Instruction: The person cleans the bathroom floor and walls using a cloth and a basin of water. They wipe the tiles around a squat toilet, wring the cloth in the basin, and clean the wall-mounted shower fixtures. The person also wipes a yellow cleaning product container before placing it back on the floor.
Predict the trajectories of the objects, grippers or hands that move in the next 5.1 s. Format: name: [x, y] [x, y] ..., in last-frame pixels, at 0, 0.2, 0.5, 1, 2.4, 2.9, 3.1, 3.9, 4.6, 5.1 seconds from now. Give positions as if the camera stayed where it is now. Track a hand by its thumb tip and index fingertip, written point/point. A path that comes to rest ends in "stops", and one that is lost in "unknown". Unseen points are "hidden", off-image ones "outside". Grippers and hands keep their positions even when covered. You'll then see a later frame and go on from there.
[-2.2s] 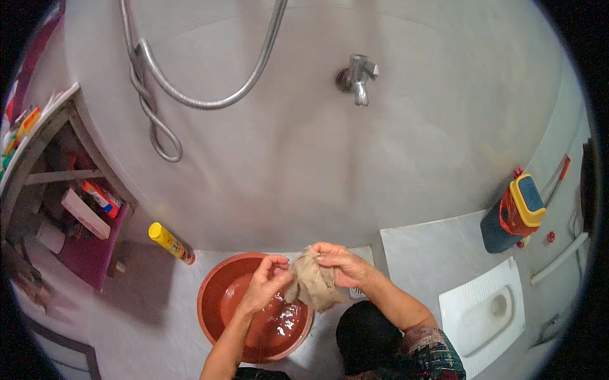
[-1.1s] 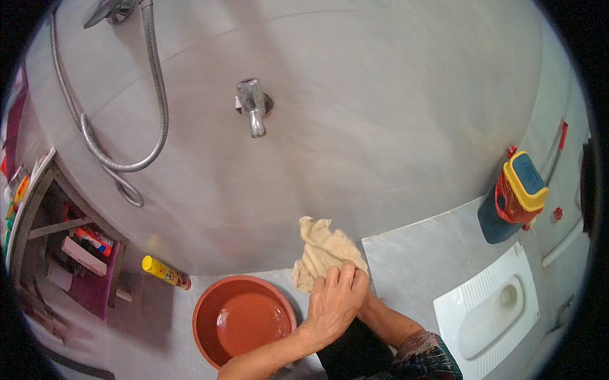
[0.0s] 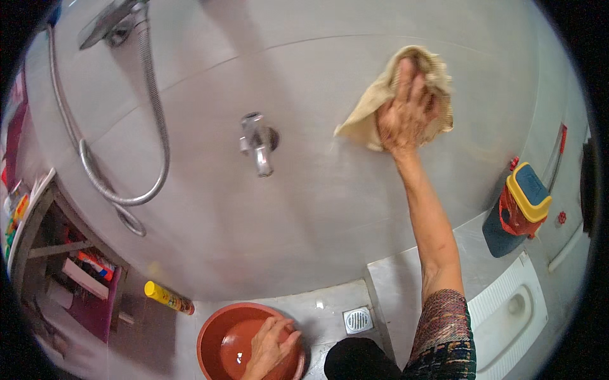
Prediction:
beige cleaning cloth: [403, 98] [394, 89] [294, 71] [327, 28] [197, 140] [206, 116] [226, 193] [204, 233] [266, 196] [314, 148]
flexible metal shower hose: [134, 201] [134, 201] [134, 201] [134, 201] [92, 214] [98, 218] [102, 217] [106, 221] [114, 222] [112, 223]
left hand: [299, 335]/[291, 323] [297, 340]/[291, 329] [329, 333]/[325, 321] [220, 249]/[193, 229] [119, 192]/[109, 183] [125, 199]/[115, 192] [131, 197]/[122, 189] [137, 202]/[127, 194] [145, 207]/[134, 198] [141, 212]/[130, 201]
right hand: [378, 97]/[399, 61] [379, 86]/[385, 49] [275, 88]/[263, 43] [293, 50]/[271, 12] [190, 151]/[177, 121] [188, 131]/[171, 97] [213, 207]/[201, 181] [189, 242]/[194, 244] [251, 207]/[249, 185] [292, 165]/[293, 141]

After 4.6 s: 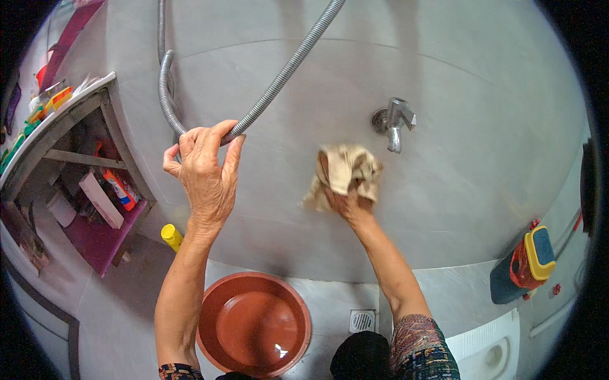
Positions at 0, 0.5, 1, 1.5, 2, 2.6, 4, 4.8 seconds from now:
beige cleaning cloth: [346, 176] [404, 149] [394, 160] [390, 157] [394, 144] [383, 160] [366, 195] [409, 194]
flexible metal shower hose: [207, 142] [204, 142] [219, 142] [226, 145] [229, 147] [236, 142] [248, 132] [248, 132]
left hand: [242, 141]/[235, 127] [236, 144]/[230, 128] [247, 149]/[243, 131] [255, 151]/[252, 132] [260, 158]/[257, 136] [270, 159]/[261, 127] [408, 114]/[383, 110] [377, 107]/[352, 116]
right hand: [325, 182]/[337, 160] [379, 156]/[391, 136] [397, 146]/[411, 121] [398, 127]/[396, 113] [393, 137]/[385, 98] [395, 153]/[403, 130] [379, 202]/[373, 191] [398, 205]/[414, 190]

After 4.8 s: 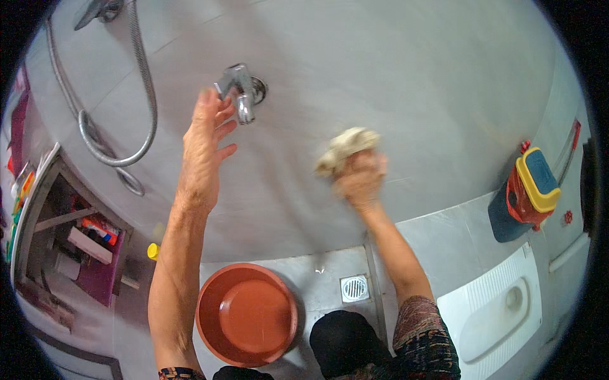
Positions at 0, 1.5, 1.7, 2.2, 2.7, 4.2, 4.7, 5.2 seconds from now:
beige cleaning cloth: [348, 151] [274, 216] [292, 223] [201, 155] [284, 232] [272, 223] [254, 221] [320, 221]
left hand: [201, 95]/[225, 102] [251, 304]/[255, 300] [248, 302]/[252, 298] [260, 303]/[262, 297] [252, 305]/[253, 298] [273, 323]/[267, 313] [275, 325]/[269, 316] [284, 327]/[278, 317]
right hand: [340, 165]/[350, 146] [271, 228]/[253, 226] [292, 232]/[273, 233] [198, 173]/[174, 163] [286, 245]/[270, 245] [272, 226]/[254, 231] [259, 226]/[238, 228] [319, 229]/[298, 232]

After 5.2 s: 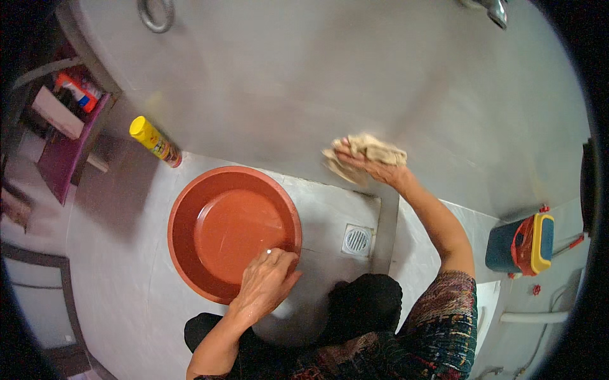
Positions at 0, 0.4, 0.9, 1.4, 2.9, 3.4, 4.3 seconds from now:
beige cleaning cloth: [366, 154] [326, 126] [333, 184] [394, 179] [468, 239] [433, 239] [427, 223]
left hand: [297, 274]/[293, 258] [292, 275]/[287, 259] [285, 274]/[278, 260] [293, 278]/[289, 262] [249, 267]/[245, 262] [286, 264]/[283, 259] [288, 273]/[286, 263]
right hand: [360, 162]/[337, 156] [321, 134]/[300, 123] [332, 188]/[327, 180] [389, 193]/[375, 180] [468, 241]/[478, 239] [421, 242]/[432, 227] [416, 210]/[430, 205]

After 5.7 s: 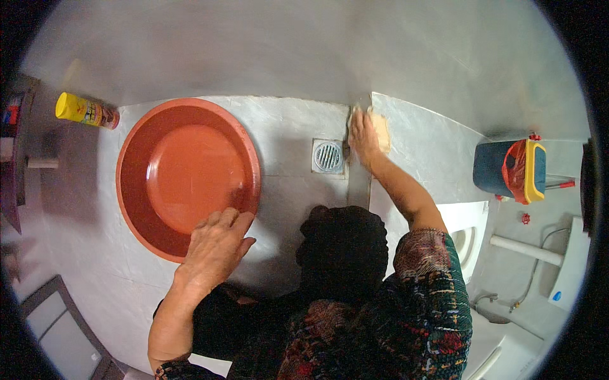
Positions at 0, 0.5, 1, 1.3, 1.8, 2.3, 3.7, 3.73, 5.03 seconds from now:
beige cleaning cloth: [373, 130] [374, 183] [363, 123] [366, 181] [336, 166] [248, 194] [196, 204] [191, 194] [340, 119]
red-orange plastic basin: [188, 180] [188, 180] [188, 180] [188, 180] [188, 180] [162, 210] [132, 246] stops
left hand: [251, 241]/[249, 221] [239, 261]/[238, 241] [207, 234]/[202, 208] [128, 242]/[119, 237] [176, 236]/[177, 227] [160, 275]/[155, 261] [147, 295]/[137, 304] [146, 294]/[136, 302] [141, 268]/[130, 262]
right hand: [355, 144]/[354, 127] [355, 200]/[358, 193] [352, 139]/[354, 129] [349, 204]/[351, 195] [328, 157]/[329, 147] [256, 209]/[241, 206] [201, 217]/[188, 220] [196, 205]/[183, 206] [332, 128]/[340, 113]

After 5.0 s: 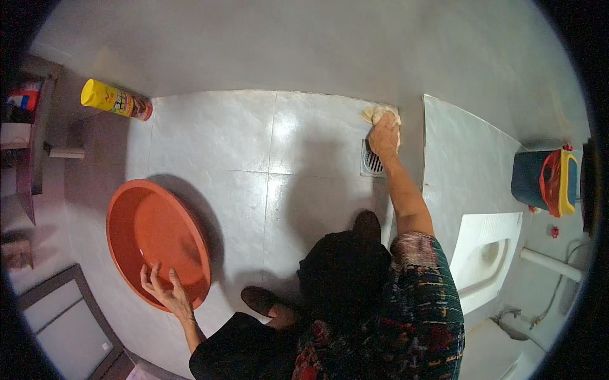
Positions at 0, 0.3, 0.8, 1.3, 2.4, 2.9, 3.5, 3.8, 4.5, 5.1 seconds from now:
beige cleaning cloth: [383, 120] [384, 146] [382, 186] [263, 108] [234, 171] [159, 157] [211, 193] [245, 255] [184, 126] [316, 114]
left hand: [169, 270]/[158, 263] [168, 262]/[160, 254] [155, 256]/[149, 249] [168, 257]/[164, 252] [167, 253]/[164, 250] [169, 266]/[167, 262] [168, 269]/[166, 266] [168, 273]/[166, 270] [170, 259]/[170, 255] [169, 262]/[167, 257]
right hand: [375, 129]/[384, 114] [381, 158]/[391, 142] [371, 195]/[383, 181] [256, 123]/[259, 97] [254, 178]/[229, 174] [171, 163]/[157, 161] [219, 210]/[208, 204] [258, 270]/[247, 272] [194, 139]/[181, 130] [308, 131]/[310, 110]

